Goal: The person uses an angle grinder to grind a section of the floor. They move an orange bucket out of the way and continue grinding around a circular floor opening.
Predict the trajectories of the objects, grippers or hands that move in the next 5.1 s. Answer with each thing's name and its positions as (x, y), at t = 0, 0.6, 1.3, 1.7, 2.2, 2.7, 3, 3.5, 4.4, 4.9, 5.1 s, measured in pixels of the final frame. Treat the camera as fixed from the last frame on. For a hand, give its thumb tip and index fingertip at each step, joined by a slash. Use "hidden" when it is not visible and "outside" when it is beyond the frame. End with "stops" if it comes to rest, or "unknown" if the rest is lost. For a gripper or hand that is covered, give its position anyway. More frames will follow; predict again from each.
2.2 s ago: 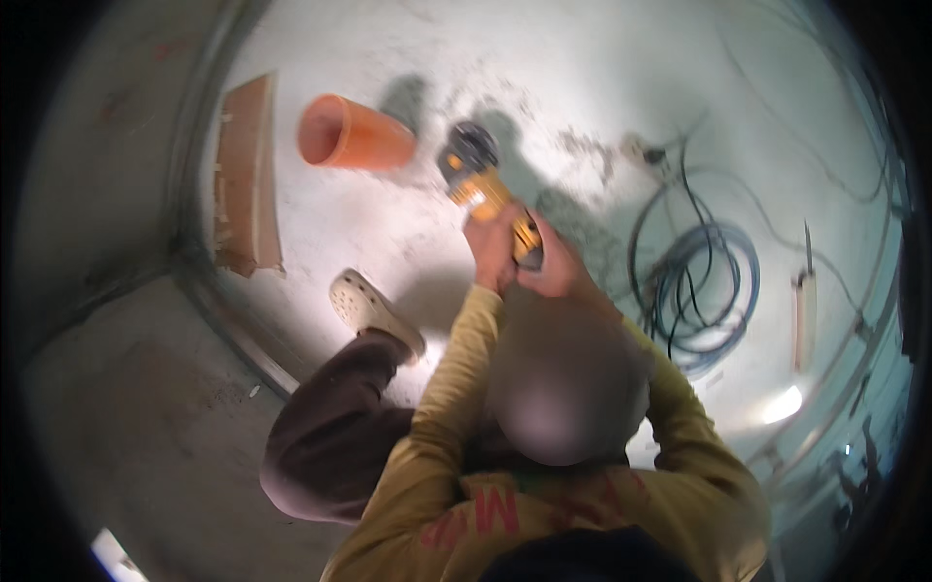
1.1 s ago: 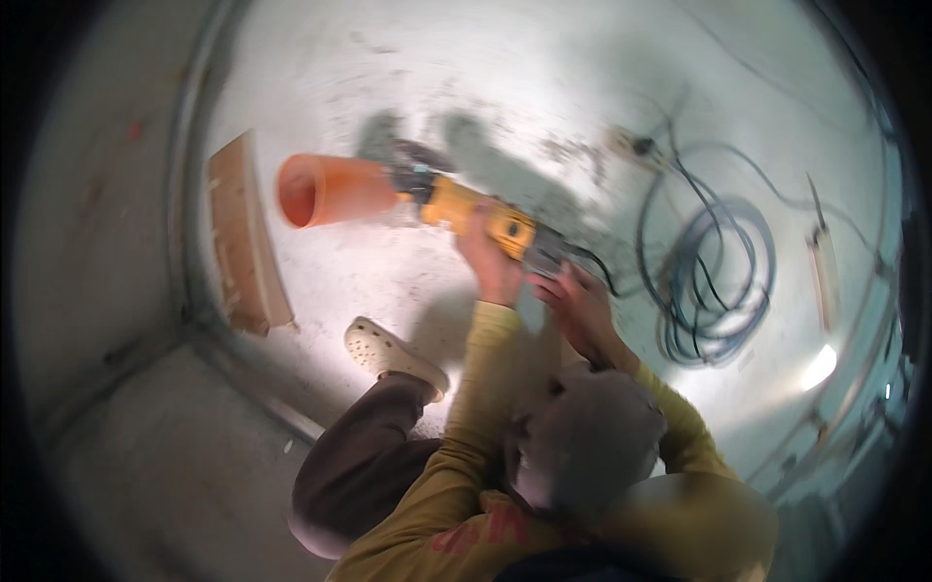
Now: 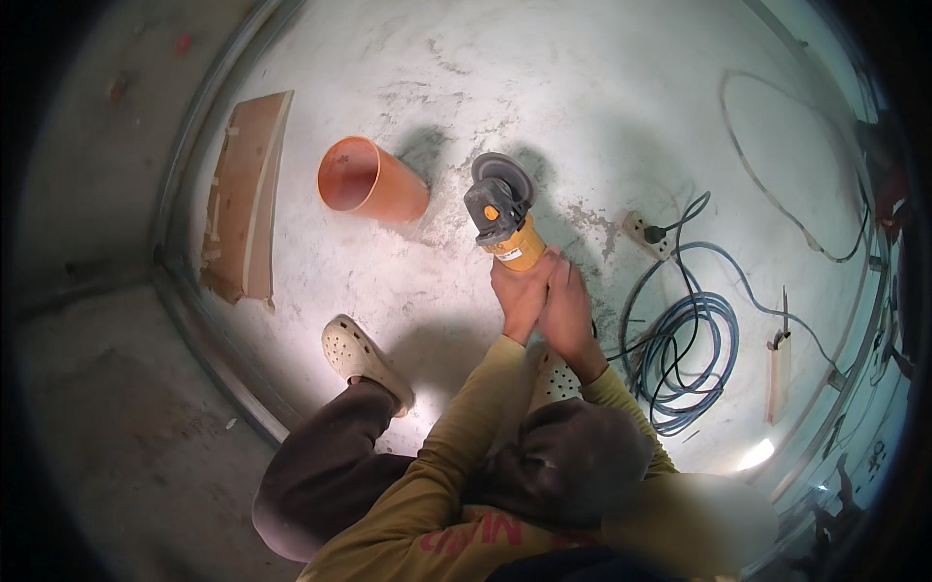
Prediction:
yellow angle grinder: (515, 244) (521, 242) (529, 175) (488, 169) (473, 180) (471, 183) (471, 181) (469, 180) (476, 183) stops
left hand: (553, 250)/(533, 243) (544, 255)/(543, 248) (547, 188)/(552, 186) (526, 170)/(527, 169) (506, 175)/(502, 176) (501, 175)/(500, 175) (500, 173)/(500, 173) (501, 174)/(500, 173) (507, 179)/(507, 178) (511, 180)/(511, 180) (514, 183)/(515, 182)
right hand: (539, 287)/(553, 257) (523, 287)/(536, 262) (535, 217)/(555, 197) (516, 205)/(524, 176) (498, 205)/(505, 186) (499, 210)/(507, 185) (498, 206)/(506, 186) (495, 202)/(504, 186) (503, 211)/(512, 191) (507, 212)/(514, 191) (512, 216)/(518, 194)

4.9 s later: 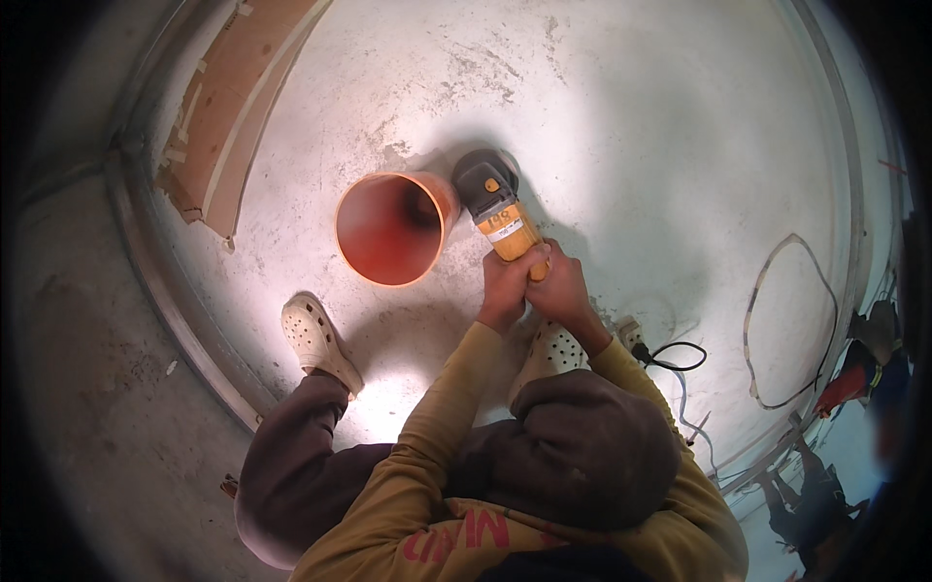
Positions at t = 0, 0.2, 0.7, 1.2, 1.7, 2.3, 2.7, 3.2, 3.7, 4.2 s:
yellow angle grinder: (502, 224) (505, 229) (506, 231) (536, 220) (507, 288) (493, 256) (493, 251) (492, 248) (489, 248) (487, 256)
left hand: (542, 249)/(540, 239) (544, 254)/(543, 244) (545, 257)/(544, 247) (575, 255)/(571, 247) (537, 325)/(538, 314) (522, 297)/(520, 285) (522, 291)/(518, 276) (519, 288)/(515, 276) (517, 289)/(513, 275) (513, 297)/(510, 285)
right hand: (519, 271)/(535, 246) (521, 277)/(537, 251) (522, 280)/(538, 255) (543, 277)/(564, 251) (504, 336)/(530, 311) (488, 307)/(510, 287) (486, 302)/(511, 284) (483, 301)/(508, 283) (481, 301)/(505, 285) (477, 310)/(502, 292)

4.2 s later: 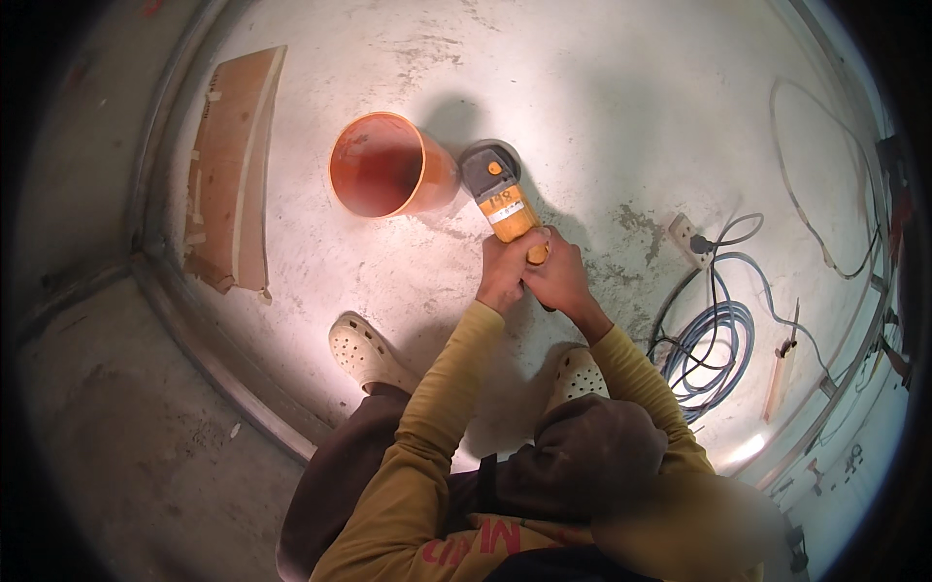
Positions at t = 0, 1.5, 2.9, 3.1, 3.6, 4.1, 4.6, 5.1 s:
yellow angle grinder: (502, 207) (500, 227) (474, 267) (475, 264) (475, 262) (479, 256) (481, 249) (510, 259)
left hand: (542, 232)/(537, 227) (541, 251)/(536, 245) (515, 276)/(508, 271) (512, 274)/(507, 269) (512, 272)/(508, 268) (516, 267)/(510, 263) (521, 261)/(516, 257) (546, 273)/(542, 270)
right hand: (515, 263)/(533, 239) (514, 279)/(533, 256) (502, 315)/(517, 289) (499, 313)/(514, 287) (500, 312)/(513, 283) (504, 306)/(516, 278) (508, 300)/(520, 272) (527, 313)/(537, 280)

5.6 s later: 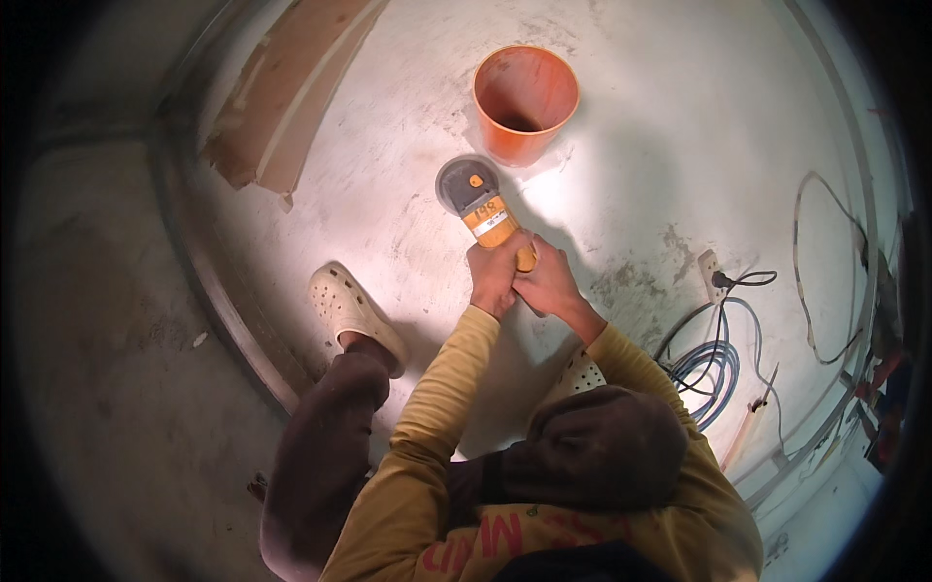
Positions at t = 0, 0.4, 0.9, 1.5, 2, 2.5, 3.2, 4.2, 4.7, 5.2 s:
yellow angle grinder: (488, 218) (482, 209) (482, 205) (483, 209) (485, 210) (490, 210) (497, 215) (523, 222) (597, 222) (623, 196)
left hand: (527, 232)/(517, 231) (523, 223)/(513, 224) (521, 218)/(512, 216) (520, 222)/(515, 225) (525, 225)/(515, 226) (527, 225)/(518, 224) (535, 232)/(525, 230) (560, 240)/(551, 239) (626, 255)/(618, 245) (667, 223)/(649, 206)
right hand: (506, 273)/(522, 253) (498, 266)/(515, 244) (501, 257)/(514, 242) (498, 263)/(514, 243) (500, 265)/(517, 245) (505, 265)/(521, 251) (511, 271)/(527, 252) (533, 277)/(546, 251) (585, 279)/(606, 253) (628, 252)/(661, 220)

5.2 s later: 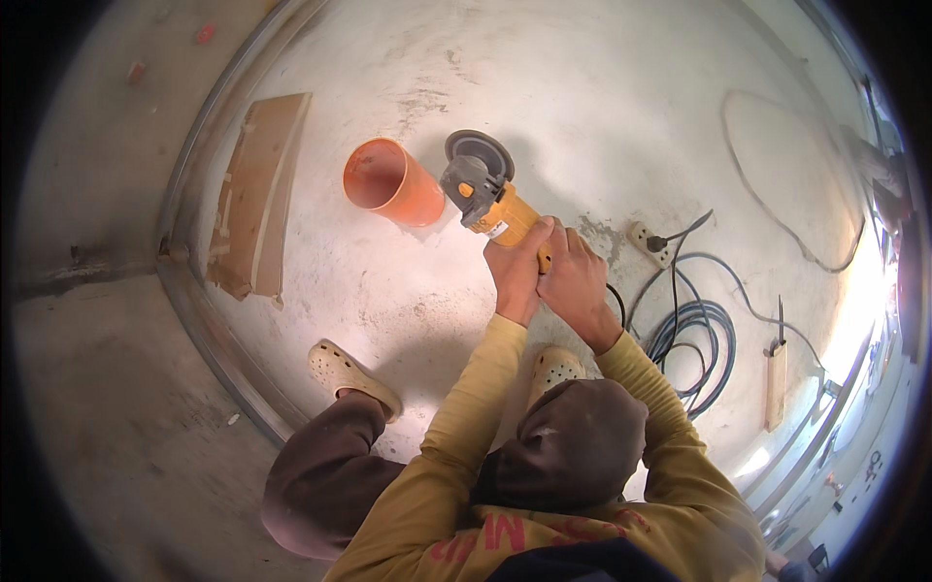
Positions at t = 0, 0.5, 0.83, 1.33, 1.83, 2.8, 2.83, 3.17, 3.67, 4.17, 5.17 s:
yellow angle grinder: (505, 217) (507, 216) (520, 216) (561, 217) (549, 94) (378, 55) (375, 57) (354, 82) (307, 33) (282, 58) (313, 180)
black power cord: (619, 303) (619, 303) (619, 303) (619, 303) (619, 303) (558, 176) (554, 174) (551, 229) (478, 149) (557, 77) (455, 105)
left hand: (547, 223)/(533, 214) (525, 218)/(524, 207) (544, 223)/(544, 214) (590, 245)/(586, 224) (486, 148)/(472, 148) (460, 231)/(473, 245) (458, 234)/(471, 248) (433, 245)/(454, 263) (443, 116)/(465, 109) (493, 32)/(509, 35) (432, 148)/(438, 186)
right hand: (534, 261)/(548, 222) (579, 306)/(576, 287) (593, 316)/(578, 312) (568, 298)/(562, 259) (531, 164)/(550, 154) (393, 81)/(404, 63) (385, 85)/(397, 66) (373, 86)/(376, 75) (336, 29)/(343, 30) (316, 31)/(307, 41) (330, 151)/(319, 164)

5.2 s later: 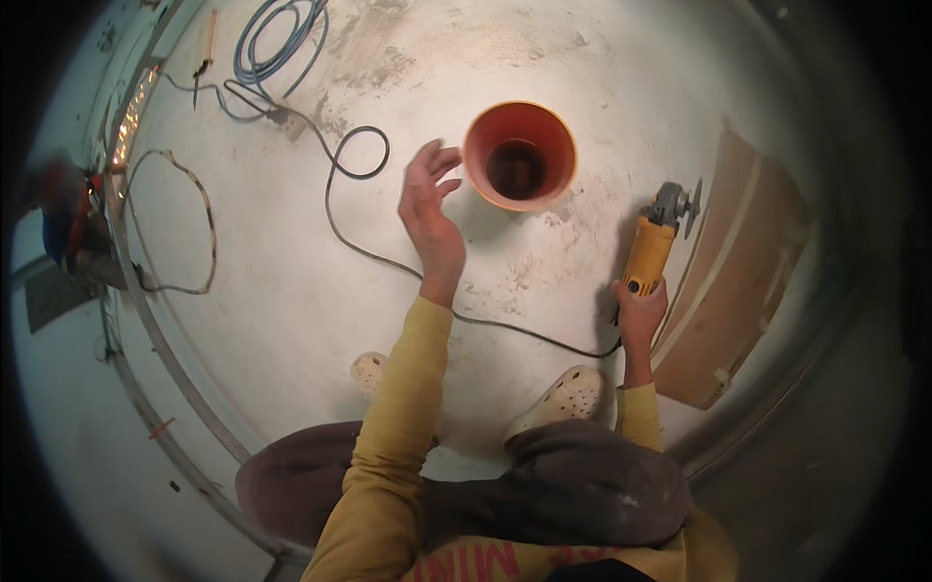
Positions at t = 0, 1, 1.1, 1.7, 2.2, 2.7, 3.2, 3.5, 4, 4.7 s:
yellow angle grinder: (648, 252) (618, 270) (605, 267) (605, 251) (602, 236) (612, 244) (642, 213) (622, 205) (604, 201) (581, 179)
left hand: (411, 178)/(438, 149) (556, 268)/(551, 259) (588, 289)/(582, 279) (621, 276)/(618, 270) (622, 258)/(616, 250) (637, 267)/(627, 257) (669, 232)/(651, 226) (652, 228)/(618, 222) (616, 224)/(614, 223) (596, 198)/(600, 202)
right hand: (617, 284)/(637, 273) (583, 304)/(602, 291) (570, 302)/(592, 288) (577, 345)/(589, 313) (595, 340)/(582, 337) (590, 343)/(651, 316) (627, 265)/(665, 236) (615, 253)/(642, 223) (596, 243)/(602, 227) (599, 206)/(600, 200)

